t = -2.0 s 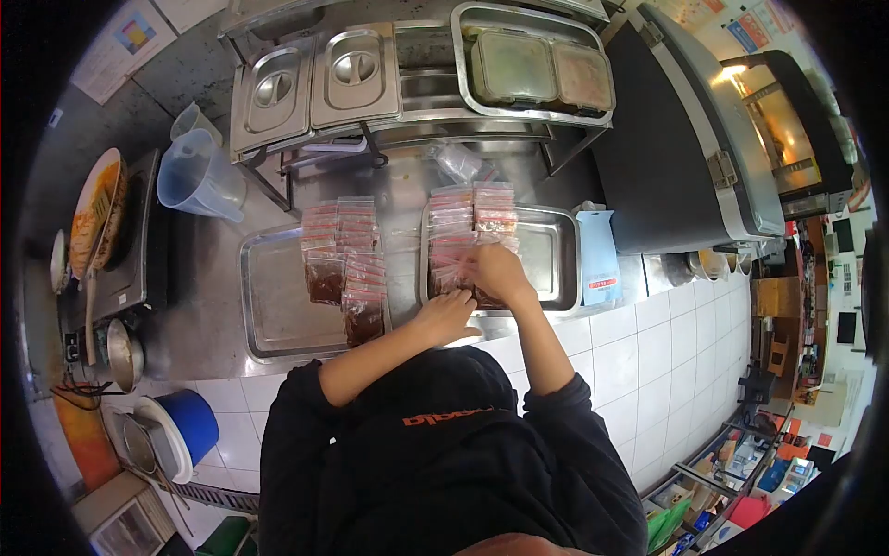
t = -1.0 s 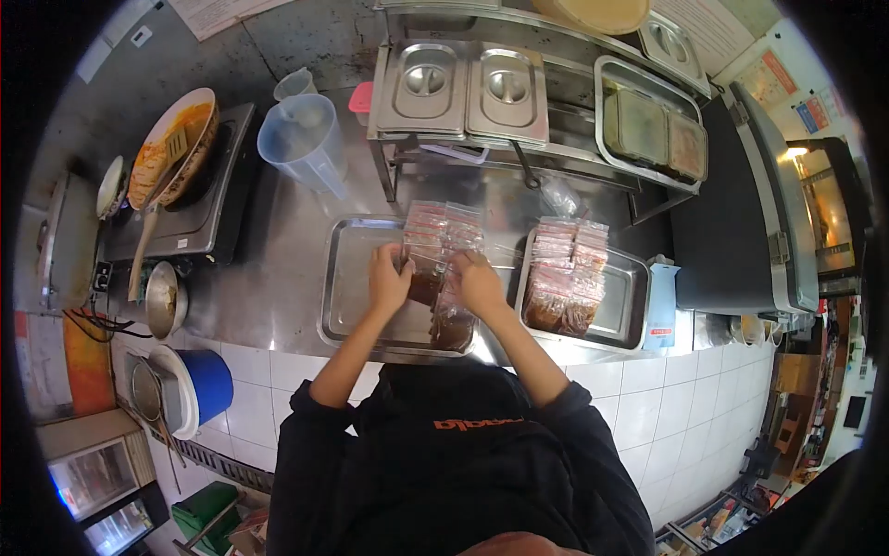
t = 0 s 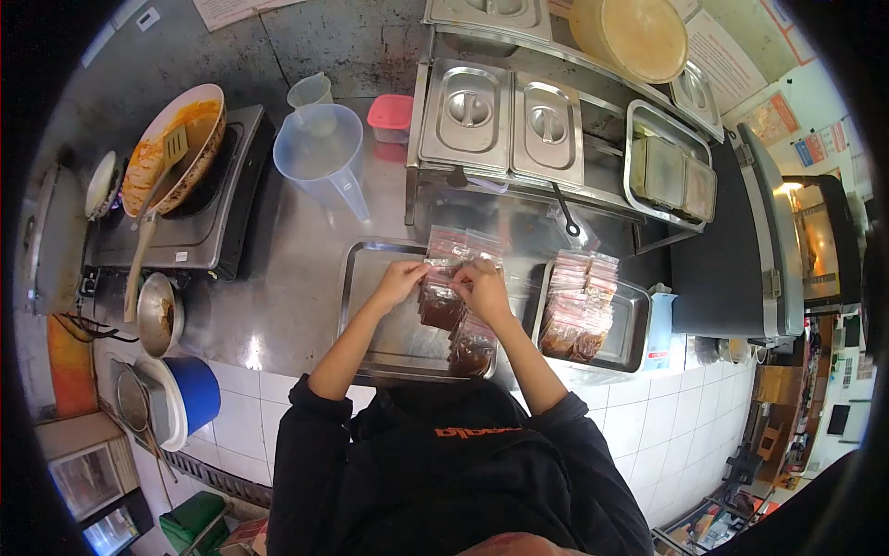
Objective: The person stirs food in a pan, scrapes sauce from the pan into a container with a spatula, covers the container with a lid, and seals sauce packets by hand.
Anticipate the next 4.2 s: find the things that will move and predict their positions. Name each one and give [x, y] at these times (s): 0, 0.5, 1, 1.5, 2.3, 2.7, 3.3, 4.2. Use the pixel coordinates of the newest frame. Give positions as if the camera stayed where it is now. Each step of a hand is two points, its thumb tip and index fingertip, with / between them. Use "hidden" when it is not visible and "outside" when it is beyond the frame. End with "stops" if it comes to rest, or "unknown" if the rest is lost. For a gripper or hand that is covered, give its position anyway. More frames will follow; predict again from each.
bunch of brown sauce packets: [442, 299] [441, 291] [443, 274] [436, 276] [439, 274] [480, 293] [632, 305] [627, 297]
left hand: [429, 266]/[433, 272] [434, 273]/[441, 271] [442, 249]/[432, 239] [437, 247]/[431, 237] [430, 245]/[427, 244] [482, 286]/[481, 273] [633, 293]/[631, 286] [622, 273]/[619, 266]
right hand: [455, 286]/[461, 279] [451, 270]/[457, 265] [461, 256]/[467, 255] [456, 262]/[468, 250] [453, 259]/[459, 253] [498, 293]/[507, 287] [644, 297]/[646, 295] [646, 299]/[655, 302]

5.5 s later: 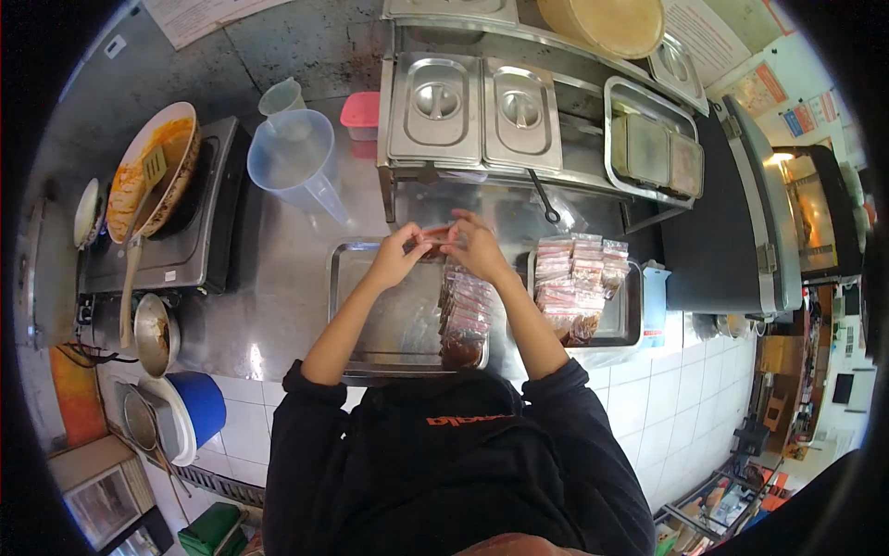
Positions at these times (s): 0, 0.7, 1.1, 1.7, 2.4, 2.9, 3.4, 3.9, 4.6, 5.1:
bunch of brown sauce packets: [436, 243] [469, 333] [463, 339] [465, 343] [462, 348] [465, 332] [573, 348] [619, 302] [614, 287] [612, 287]
bunch of brown sauce packets: hidden hidden hidden hidden hidden hidden [466, 294] [466, 294] [466, 294] [465, 317]
left hand: [428, 246]/[419, 242] [457, 328]/[459, 323] [451, 324]/[448, 320] [456, 325]/[452, 318] [455, 330]/[456, 314] [459, 308]/[460, 308] [575, 336]/[577, 329] [619, 288]/[617, 286] [593, 262]/[584, 257] [449, 301]/[448, 293]
right hand: [444, 247]/[452, 238] [484, 329]/[492, 318] [474, 332]/[489, 321] [477, 332]/[490, 332] [474, 344]/[483, 342] [478, 323]/[486, 321] [586, 342]/[594, 334] [628, 293]/[630, 292] [605, 310]/[622, 291] [489, 306]/[501, 284]

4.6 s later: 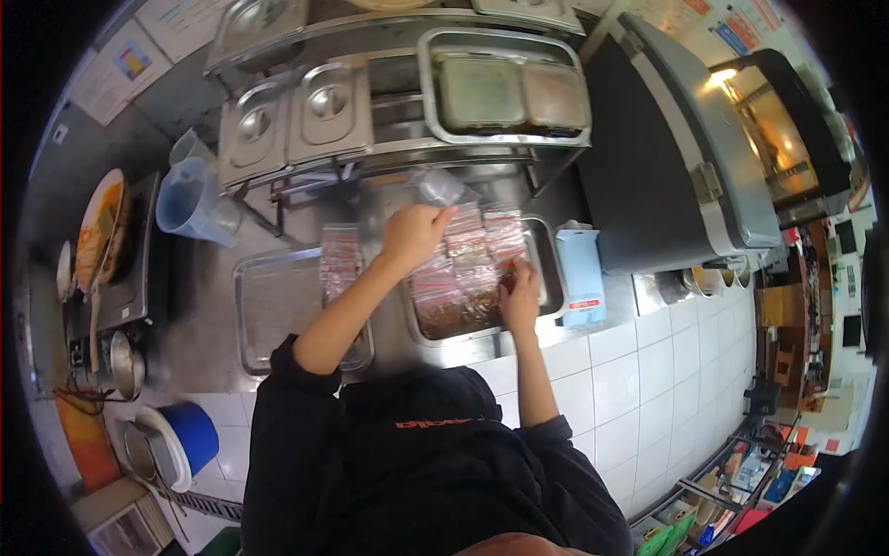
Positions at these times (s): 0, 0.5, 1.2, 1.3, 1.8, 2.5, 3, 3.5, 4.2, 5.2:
bunch of brown sauce packets: [339, 282] [343, 314] [340, 309] [337, 311] [338, 304] [335, 296] [479, 295] [519, 282] [512, 277] [512, 277]
left hand: [446, 233]/[436, 230] [325, 300]/[326, 293] [327, 279]/[323, 271] [326, 276]/[320, 270] [324, 272]/[326, 274] [326, 280]/[329, 278] [471, 286]/[464, 275] [516, 264]/[506, 262] [321, 268]/[320, 265] [328, 238]/[327, 232]
right hand: [503, 286]/[519, 261] [354, 300]/[362, 276] [351, 293]/[360, 291] [342, 298]/[348, 295] [344, 285]/[352, 282] [343, 273]/[353, 266] [504, 284]/[507, 282] [536, 272]/[548, 268] [372, 284]/[376, 271] [335, 269]/[342, 265]

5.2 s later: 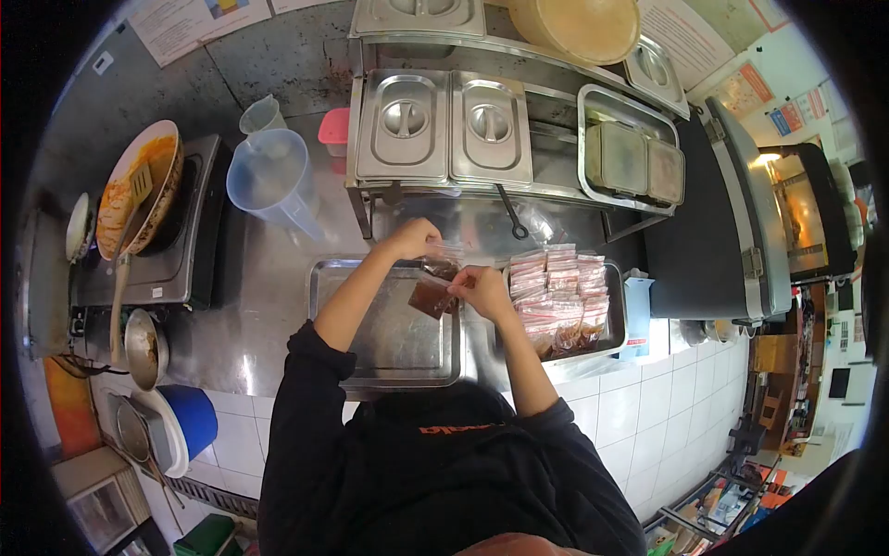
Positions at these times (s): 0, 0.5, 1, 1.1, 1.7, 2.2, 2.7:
bunch of brown sauce packets: [435, 285] [439, 284] [514, 303] [562, 323] [596, 324] [598, 323] [598, 314]
left hand: [438, 254]/[434, 247] [435, 266]/[436, 265] [513, 307]/[508, 298] [563, 321]/[558, 310] [604, 358]/[602, 349] [610, 372]/[597, 351] [602, 361]/[603, 334]
right hand: [452, 288]/[458, 285] [457, 268]/[460, 263] [523, 305]/[530, 295] [574, 315]/[580, 313] [609, 314]/[610, 314] [611, 318]/[611, 317] [626, 315]/[612, 302]

